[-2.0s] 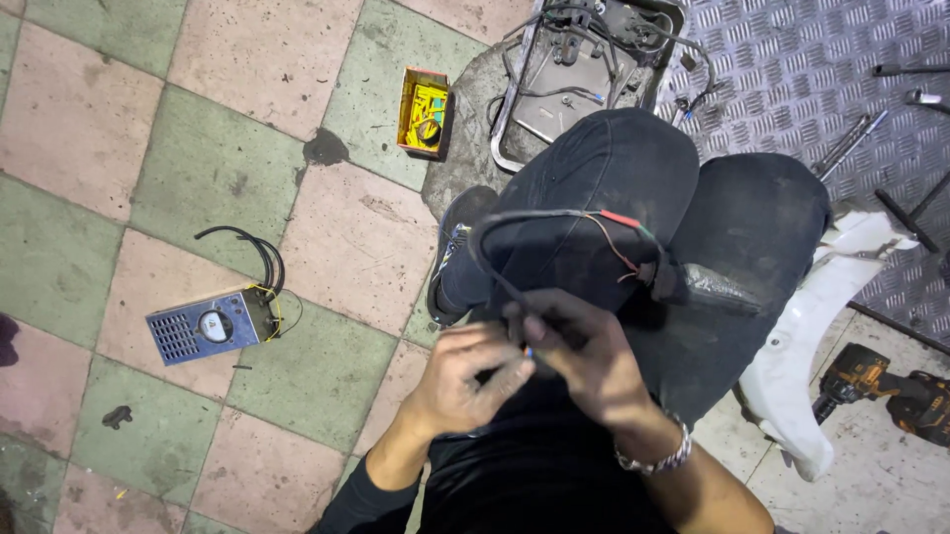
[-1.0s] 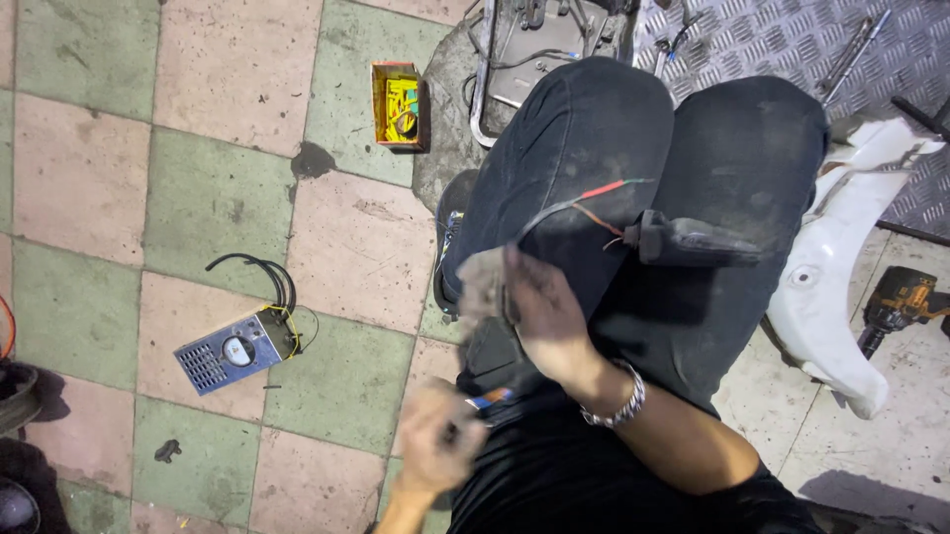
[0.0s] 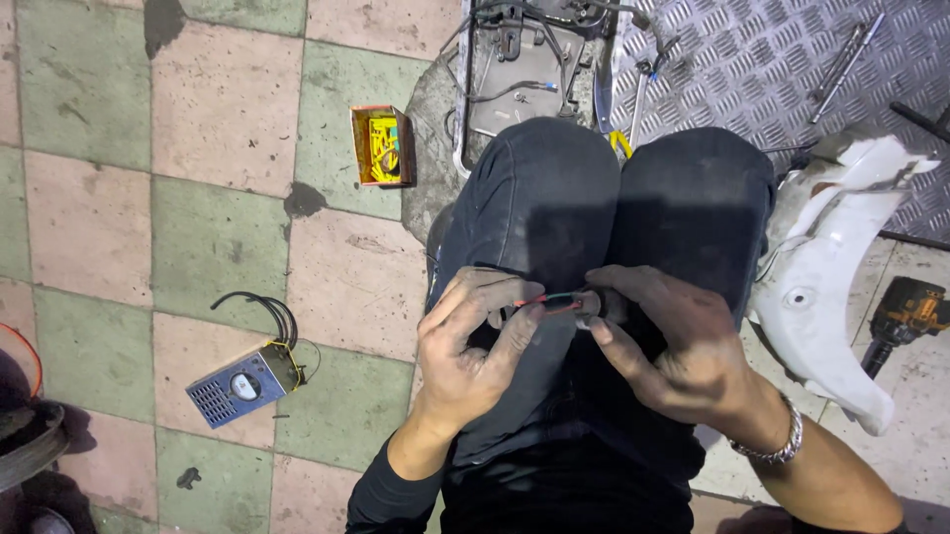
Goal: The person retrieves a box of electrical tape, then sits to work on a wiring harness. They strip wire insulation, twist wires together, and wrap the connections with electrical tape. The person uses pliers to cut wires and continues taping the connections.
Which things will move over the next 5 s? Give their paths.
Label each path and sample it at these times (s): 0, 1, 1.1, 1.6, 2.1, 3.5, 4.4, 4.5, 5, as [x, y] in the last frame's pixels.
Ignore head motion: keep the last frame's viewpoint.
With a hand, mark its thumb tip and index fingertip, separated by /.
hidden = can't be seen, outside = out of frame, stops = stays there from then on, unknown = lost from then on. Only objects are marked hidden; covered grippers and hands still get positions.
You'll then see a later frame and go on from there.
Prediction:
black turn signal with wiring harness: [591, 304] [591, 305] [592, 303] [587, 296] [587, 296] [556, 270] [554, 271] stops
left hand: [539, 315]/[534, 293] [553, 309]/[554, 292] [545, 313]/[558, 293] [522, 323]/[546, 285] [529, 314]/[546, 288] [537, 293]/[540, 302] [534, 298]/[537, 305] [536, 301]/[539, 307] [541, 302]/[535, 298]
right hand: [591, 332]/[594, 277] [582, 323]/[575, 293] [582, 324]/[571, 295] [575, 322]/[573, 287] [569, 324]/[574, 270] [574, 314]/[572, 267] [573, 318]/[585, 273] [573, 316]/[588, 276] [569, 316]/[570, 294]

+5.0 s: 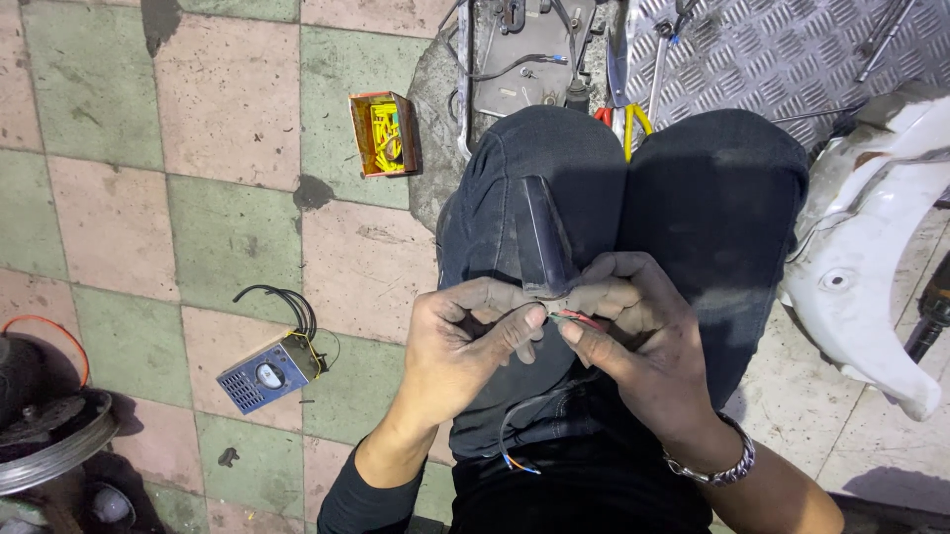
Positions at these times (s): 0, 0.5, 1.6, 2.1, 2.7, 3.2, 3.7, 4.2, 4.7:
black turn signal with wiring harness: [548, 282] [551, 277] [520, 272] [571, 382] [574, 345] [566, 343] stops
left hand: [540, 314]/[536, 308] [536, 315]/[545, 318] [502, 321]/[499, 319] [527, 361]/[520, 359] [527, 345]/[525, 318] [525, 347]/[516, 348] [536, 358]/[540, 340] [523, 351]/[520, 347] [524, 349]/[525, 334]
right hand: [570, 330]/[573, 304] [579, 318]/[579, 314] [570, 319]/[538, 284] [565, 377]/[556, 353] [561, 341]/[553, 332] [553, 341]/[554, 321] [563, 321]/[557, 318] [551, 341]/[553, 330] [548, 341]/[548, 333]

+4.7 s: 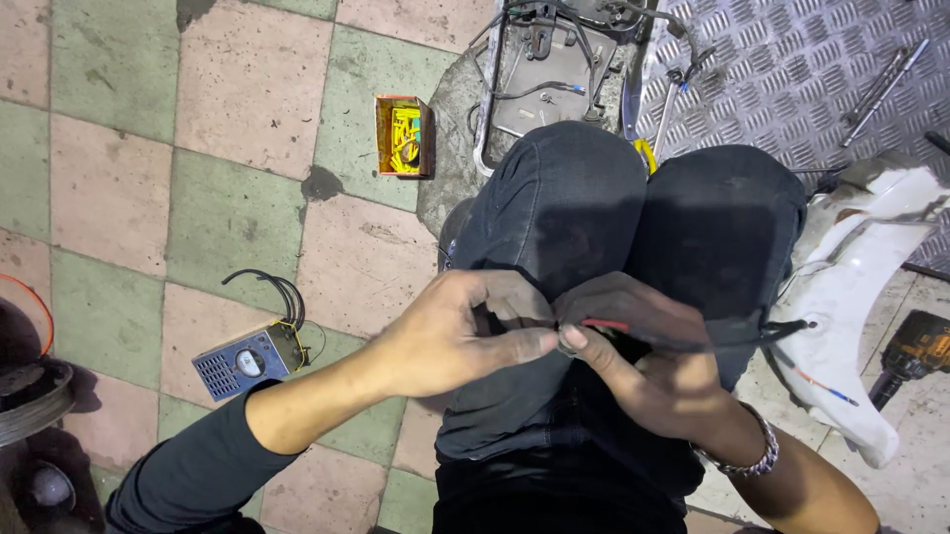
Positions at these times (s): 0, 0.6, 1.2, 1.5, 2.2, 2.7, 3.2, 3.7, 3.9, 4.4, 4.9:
black turn signal with wiring harness: [579, 341] [575, 340] [576, 358] [574, 337] [572, 347] [570, 341] [602, 357] [657, 321] [648, 298] [628, 291] [629, 258]
left hand: [541, 344]/[542, 330] [533, 325]/[531, 315] [536, 367]/[543, 360] [544, 343]/[539, 338] [537, 338]/[532, 330] [538, 338]/[536, 335] [532, 372]/[554, 354] [583, 330]/[588, 294] [556, 322]/[579, 285] [545, 319]/[599, 286] [537, 274]/[554, 244]
right hand: [565, 338]/[565, 330] [575, 339]/[573, 328] [572, 326]/[566, 327] [564, 329]/[563, 319] [558, 315]/[553, 313] [557, 312]/[556, 307] [605, 362]/[585, 309] [674, 343]/[634, 273] [675, 291]/[623, 248] [653, 275]/[603, 264] [659, 235]/[602, 242]

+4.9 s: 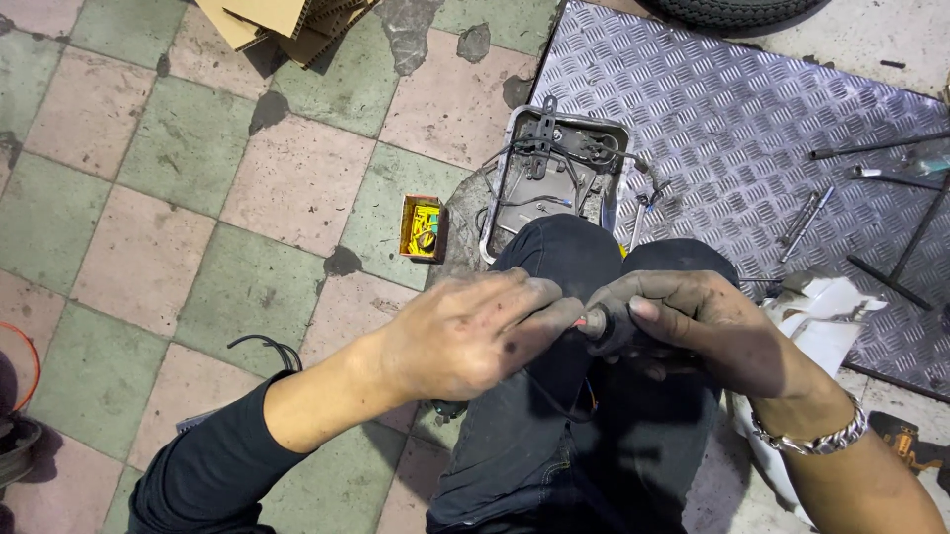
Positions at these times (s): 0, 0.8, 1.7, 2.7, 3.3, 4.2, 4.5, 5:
black turn signal with wiring harness: [612, 323] [586, 329] [627, 337] [622, 338] [619, 337] [594, 337] [586, 342] [568, 302]
left hand: [549, 329]/[562, 306] [537, 335]/[544, 324] [566, 342]/[577, 328] [558, 348]/[569, 334] [553, 350]/[560, 336] [556, 350]/[554, 336] [548, 358]/[554, 341] [543, 314]/[550, 303]
right hand: [631, 310]/[591, 319] [610, 353]/[581, 309] [648, 365]/[627, 316] [631, 383]/[594, 342] [622, 380]/[590, 339] [605, 370]/[587, 359] [614, 348]/[604, 343] [593, 311]/[584, 299]

